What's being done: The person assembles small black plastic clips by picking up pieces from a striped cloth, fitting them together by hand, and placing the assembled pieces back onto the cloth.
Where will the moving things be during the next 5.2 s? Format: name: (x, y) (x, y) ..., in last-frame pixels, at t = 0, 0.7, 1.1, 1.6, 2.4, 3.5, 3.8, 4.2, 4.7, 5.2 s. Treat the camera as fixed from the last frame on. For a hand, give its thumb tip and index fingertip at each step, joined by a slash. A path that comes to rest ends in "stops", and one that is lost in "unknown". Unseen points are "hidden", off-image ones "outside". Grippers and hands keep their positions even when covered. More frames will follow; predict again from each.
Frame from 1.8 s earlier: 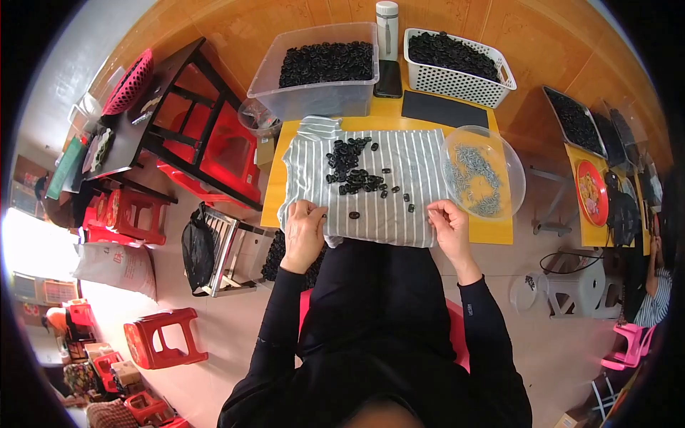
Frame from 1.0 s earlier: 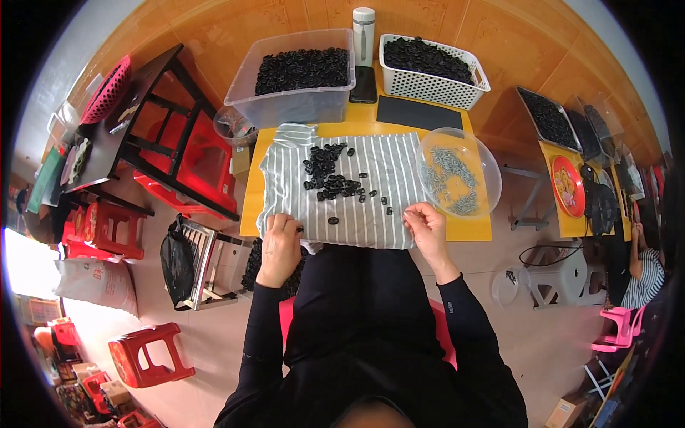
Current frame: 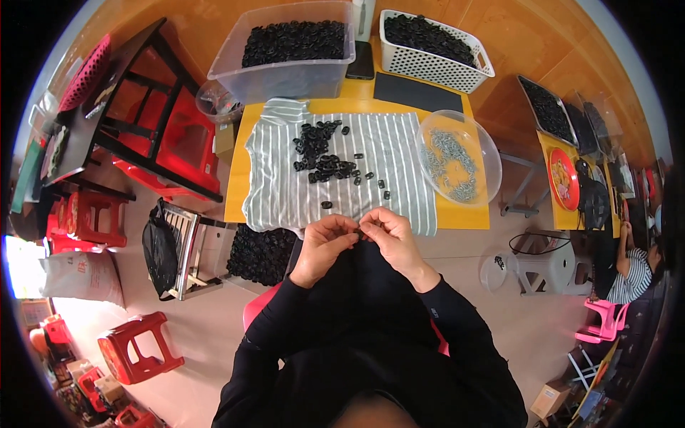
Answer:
black plastic clip half: (358, 230) (356, 232) (357, 232) (344, 232) (330, 235) stops
black oval plastic clip half: (326, 204) (326, 204) (326, 204) (326, 204) (342, 212) (337, 209) (332, 225) (330, 230) stops
left hand: (355, 236)/(356, 226) (353, 239)/(355, 224) (354, 239)/(356, 226) (343, 240)/(343, 228) (329, 241)/(327, 221) (330, 242)/(327, 221) (330, 244)/(328, 218) (331, 244)/(330, 224) stops
right hand: (364, 226)/(362, 226) (364, 227)/(362, 230) (364, 229)/(363, 231) (365, 221)/(362, 218) (348, 211)/(343, 208) (341, 208)/(345, 206) (339, 222)/(334, 218) (339, 224)/(335, 221) (336, 228)/(334, 227) (338, 242)/(331, 226)

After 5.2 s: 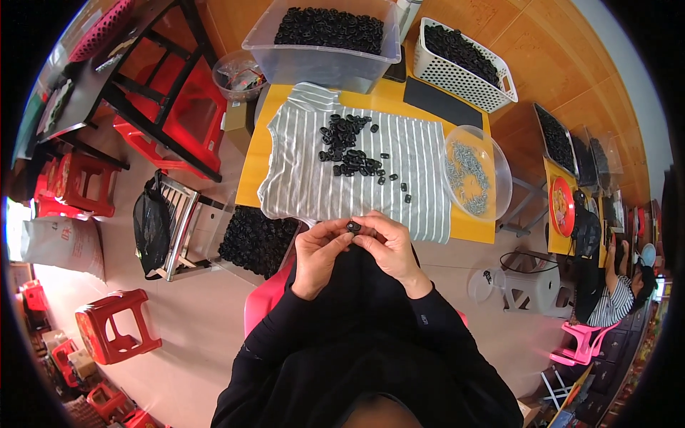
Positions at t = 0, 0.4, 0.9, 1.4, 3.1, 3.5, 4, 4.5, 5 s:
black oval plastic clip half: (353, 227) (357, 240) (361, 239) hidden hidden hidden hidden hidden hidden
black plastic clip half: hidden hidden hidden hidden hidden hidden hidden (380, 246) (367, 241)
left hand: (349, 237)/(349, 220) (351, 247)/(351, 233) (355, 247)/(355, 232) (342, 232)/(343, 219) (352, 240)/(354, 229) unknown
right hand: (357, 238)/(354, 221) (361, 248)/(360, 233) (364, 246)/(362, 236) (412, 110)/(408, 103) (387, 197)/(381, 183) (406, 198)/(402, 189) (398, 207)/(398, 201) (384, 248)/(386, 247) (392, 221)/(392, 211)

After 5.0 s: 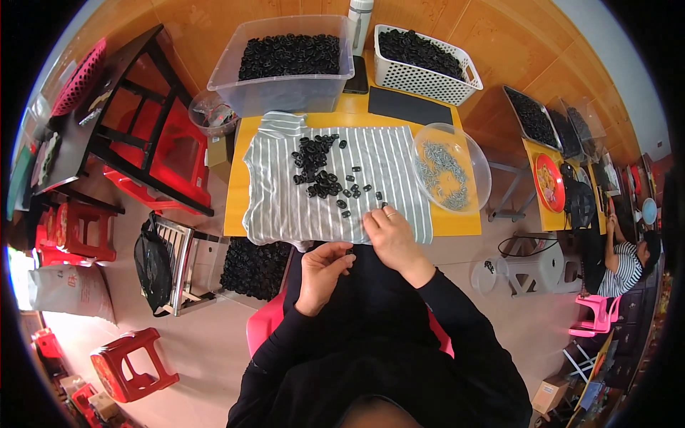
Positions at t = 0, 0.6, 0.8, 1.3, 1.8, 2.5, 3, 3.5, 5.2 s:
black plastic clip half: (350, 253) (348, 247) (344, 244) (342, 246) (343, 244) (337, 243) (340, 245) (338, 243) (348, 247)
black oval plastic clip half: (341, 204) (341, 204) (341, 204) (341, 204) (341, 204) (350, 209) (339, 235) (338, 242) (348, 246)
left hand: (352, 257)/(351, 247) (342, 248)/(343, 243) (341, 248)/(341, 243) (340, 248)/(341, 243) (340, 249)/(340, 239) (338, 248)/(336, 232) (339, 251)/(336, 230) (338, 251)/(337, 235) (346, 255)/(345, 238)
right hand: (372, 229)/(370, 220) (356, 241)/(354, 239) (352, 242)/(351, 241) (347, 243)/(348, 243) (353, 243)/(350, 227) (356, 210)/(354, 207) (347, 234)/(345, 231) (345, 240)/(343, 238) (355, 250)/(352, 243)

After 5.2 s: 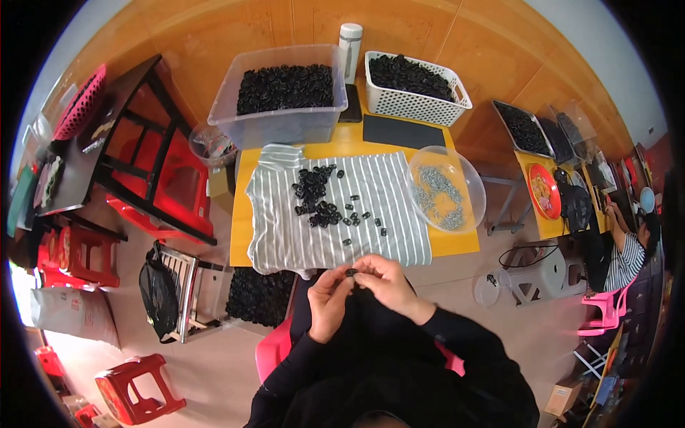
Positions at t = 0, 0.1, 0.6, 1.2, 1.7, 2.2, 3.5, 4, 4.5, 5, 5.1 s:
black plastic clip half: (351, 273) (370, 228) hidden hidden hidden hidden hidden hidden hidden hidden hidden
black oval plastic clip half: (351, 272) (370, 228) hidden hidden hidden hidden hidden hidden hidden hidden hidden
black plastic clip half: (354, 197) (354, 197) (354, 197) (354, 197) (349, 204) (334, 272) hidden hidden (321, 242) (332, 250) (334, 250)
left hand: (349, 281)/(347, 265) (349, 280)/(344, 260) (346, 276)/(345, 264) (347, 277)/(347, 267) (343, 276)/(344, 265) (329, 272)/(331, 266) (318, 248)/(319, 241) (313, 251)/(313, 246) (319, 246)/(319, 240) (328, 249)/(331, 241) (330, 252)/(333, 243)
right hand: (358, 275)/(355, 269) (376, 232)/(373, 223) (368, 186)/(363, 181) (364, 193)/(357, 188) (354, 206)/(355, 204) (341, 274)/(340, 272) (373, 233)/(368, 227) (374, 241)/(368, 236) (371, 236)/(369, 234) (363, 237)/(361, 235) (355, 243)/(352, 242)

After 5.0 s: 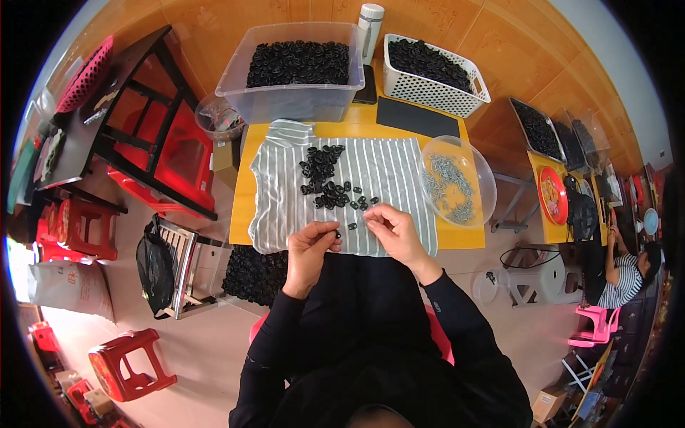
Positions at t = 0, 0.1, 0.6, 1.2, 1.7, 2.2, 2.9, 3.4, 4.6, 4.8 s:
black plastic clip half: (337, 234) (340, 234) (345, 237) (344, 239) (353, 243) (343, 235) (344, 238) (353, 246) (348, 238) (346, 238)
black oval plastic clip half: hidden hidden hidden hidden (353, 206) (341, 203) (356, 212) (353, 230) (348, 235) (346, 237)
left hand: (333, 233)/(337, 224) (334, 235)/(338, 226) (339, 237)/(341, 229) (340, 238)/(342, 230) (348, 246)/(349, 239) (338, 238)/(336, 225) (340, 239)/(338, 227) (351, 248)/(349, 228) (347, 246)/(347, 228) (346, 245)/(346, 229)
right hand: (370, 223)/(368, 221) (362, 229)/(358, 227) (352, 233)/(351, 234) (348, 237)/(349, 236) (361, 243)/(364, 223) (346, 207)/(347, 203) (359, 204)/(356, 201) (358, 222)/(356, 223) (354, 226)/(354, 226) (352, 229)/(352, 229)

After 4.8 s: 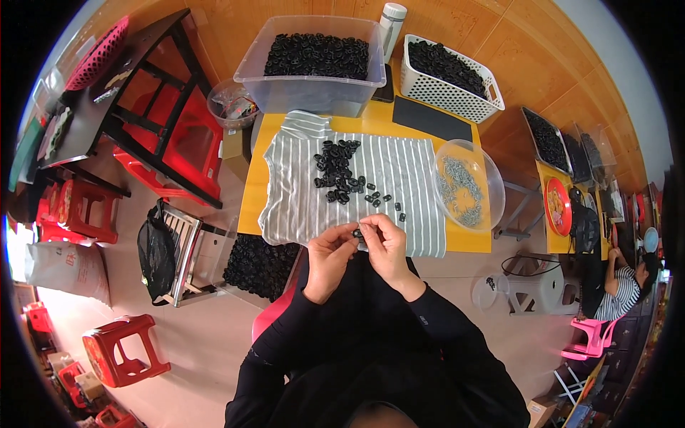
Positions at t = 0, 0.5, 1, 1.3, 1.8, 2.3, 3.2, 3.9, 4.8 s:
black plastic clip half: (358, 233) (361, 233) (366, 237) (370, 239) (370, 242) (419, 164) hidden hidden hidden
black oval plastic clip half: (358, 232) (361, 233) (367, 236) (370, 238) (371, 241) (420, 164) hidden hidden hidden
left hand: (357, 240)/(357, 225) (357, 240)/(359, 225) (363, 244)/(366, 228) (366, 246)/(369, 230) (365, 247)/(368, 235) (364, 243)/(363, 224) (359, 240)/(361, 230) (349, 234)/(352, 224) (366, 251)/(371, 242)
right hand: (364, 225)/(364, 225) (367, 241)/(363, 228) (370, 244)/(371, 231) (372, 246)/(374, 234) (372, 247)/(375, 237) (422, 168)/(422, 161) (374, 201)/(368, 191) (358, 213)/(356, 210) (379, 243)/(377, 238)

